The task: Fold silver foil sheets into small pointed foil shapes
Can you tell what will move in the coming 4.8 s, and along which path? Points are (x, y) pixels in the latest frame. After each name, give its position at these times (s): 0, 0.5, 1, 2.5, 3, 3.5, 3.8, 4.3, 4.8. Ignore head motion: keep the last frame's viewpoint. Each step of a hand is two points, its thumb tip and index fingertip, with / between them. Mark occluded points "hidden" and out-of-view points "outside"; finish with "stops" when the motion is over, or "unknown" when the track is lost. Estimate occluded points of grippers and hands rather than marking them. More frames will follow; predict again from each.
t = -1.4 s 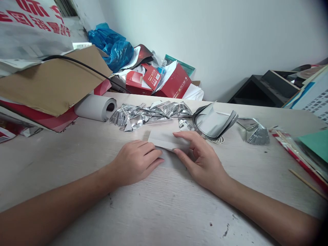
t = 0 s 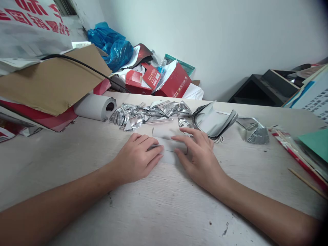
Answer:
silver foil sheet with white paper backing: (166, 145) (164, 139) (162, 139) (165, 145) (165, 146) (166, 149) (166, 150) (165, 150) (165, 153)
left hand: (160, 154)/(164, 149) (159, 152)/(164, 144) (158, 153)/(161, 145) (149, 142)/(157, 142) (156, 146)/(158, 147) (157, 145)/(156, 151) (157, 145)/(156, 151) (163, 159)/(165, 143) (165, 171)/(159, 162)
right hand: (178, 150)/(172, 140) (171, 161)/(163, 148) (170, 164)/(160, 151) (183, 152)/(168, 145) (175, 151)/(168, 149) (176, 155)/(168, 150) (173, 154)/(167, 149) (181, 153)/(169, 139) (180, 153)/(168, 149)

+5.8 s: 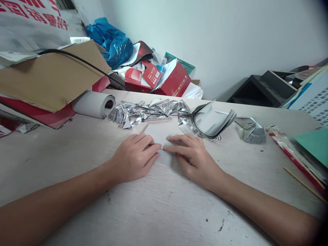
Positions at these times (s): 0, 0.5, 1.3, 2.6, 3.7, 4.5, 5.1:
left hand: (156, 154)/(159, 149) (157, 156)/(162, 150) (153, 135)/(147, 120) (156, 142)/(155, 132) (157, 149)/(160, 147) (154, 144)/(155, 138) (158, 149)/(161, 147)
right hand: (180, 153)/(164, 151) (174, 148)/(167, 143) (178, 142)/(178, 125) (178, 143)/(176, 136) (172, 150)/(166, 146) (174, 148)/(167, 145) (169, 161)/(163, 151)

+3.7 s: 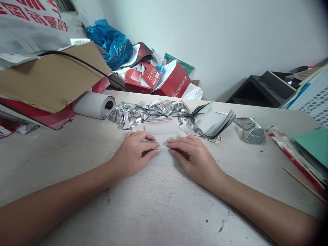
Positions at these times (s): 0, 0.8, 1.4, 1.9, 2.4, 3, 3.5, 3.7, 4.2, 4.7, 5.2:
left hand: (157, 150)/(160, 148) (154, 145)/(155, 139) (158, 150)/(161, 148) (154, 148)/(160, 140) (153, 144)/(160, 145) (154, 144)/(162, 145) (152, 147)/(157, 149) (155, 149)/(159, 149) (153, 153)/(158, 157) (159, 165)/(163, 161) (165, 202)/(175, 180)
right hand: (171, 150)/(165, 146) (174, 148)/(167, 146) (168, 162)/(163, 151) (168, 171)/(156, 160) (178, 148)/(175, 139) (171, 163)/(160, 156) (170, 162)/(159, 154) (170, 162)/(159, 155) (170, 154)/(164, 145) (172, 151)/(170, 139) (173, 155)/(166, 145)

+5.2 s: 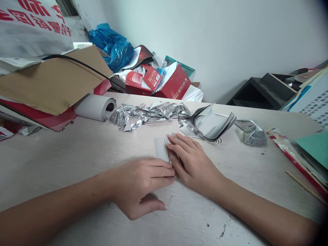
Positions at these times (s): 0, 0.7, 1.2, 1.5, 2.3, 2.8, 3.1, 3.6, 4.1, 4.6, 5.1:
silver foil sheet with white paper backing: (162, 152) (166, 151) (163, 151) (164, 150) (164, 148) (164, 149) (164, 148) stops
left hand: (165, 206)/(175, 183) (164, 168)/(166, 159) (161, 164)/(163, 159) (159, 157)/(164, 153) (159, 158)/(164, 156) (160, 159)/(162, 158) (160, 158)/(159, 158) (159, 154)/(157, 154) (159, 153)/(156, 152) (159, 151)/(156, 151) (158, 152)/(160, 151)
right hand: (174, 157)/(166, 147) (178, 155)/(168, 154) (169, 165)/(164, 154) (170, 161)/(165, 151) (171, 160)/(167, 154) (173, 160)/(166, 156) (173, 159)/(170, 155) (172, 157)/(169, 153) (173, 153)/(170, 152) (173, 153)/(170, 151) (172, 155)/(166, 150)

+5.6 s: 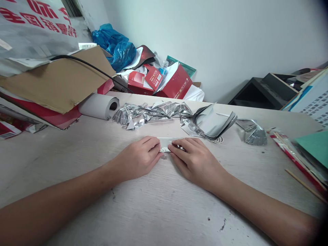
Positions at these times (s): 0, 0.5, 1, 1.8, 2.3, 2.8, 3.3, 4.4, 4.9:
left hand: (161, 155)/(163, 149) (162, 158)/(163, 153) (162, 158)/(161, 156) (163, 159)/(160, 156) (162, 155)/(160, 153) (163, 160)/(161, 148) (163, 162)/(160, 149) (165, 168)/(158, 155) (165, 167)/(157, 160)
right hand: (174, 154)/(168, 148) (174, 155)/(167, 148) (173, 156)/(167, 149) (171, 161)/(164, 151) (167, 162)/(163, 155) (170, 159)/(163, 152) (172, 162)/(160, 153) (174, 161)/(175, 162) (176, 161)/(175, 162)

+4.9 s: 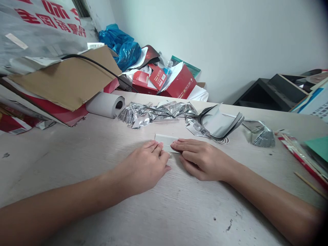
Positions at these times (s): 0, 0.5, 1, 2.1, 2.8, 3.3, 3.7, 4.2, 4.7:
left hand: (171, 166)/(162, 159) (160, 151)/(158, 153) (161, 147)/(163, 142) (164, 160)/(168, 157) (161, 153)/(163, 154) (161, 145)/(164, 142) (164, 149)/(168, 140) (160, 155)/(170, 137) (163, 160)/(170, 137)
right hand: (182, 160)/(180, 161) (177, 164)/(168, 155) (175, 165)/(167, 157) (177, 164)/(177, 160) (183, 161)/(181, 162) (178, 178)/(165, 167) (178, 180)/(164, 167) (176, 180)/(163, 167) (176, 178)/(164, 166)

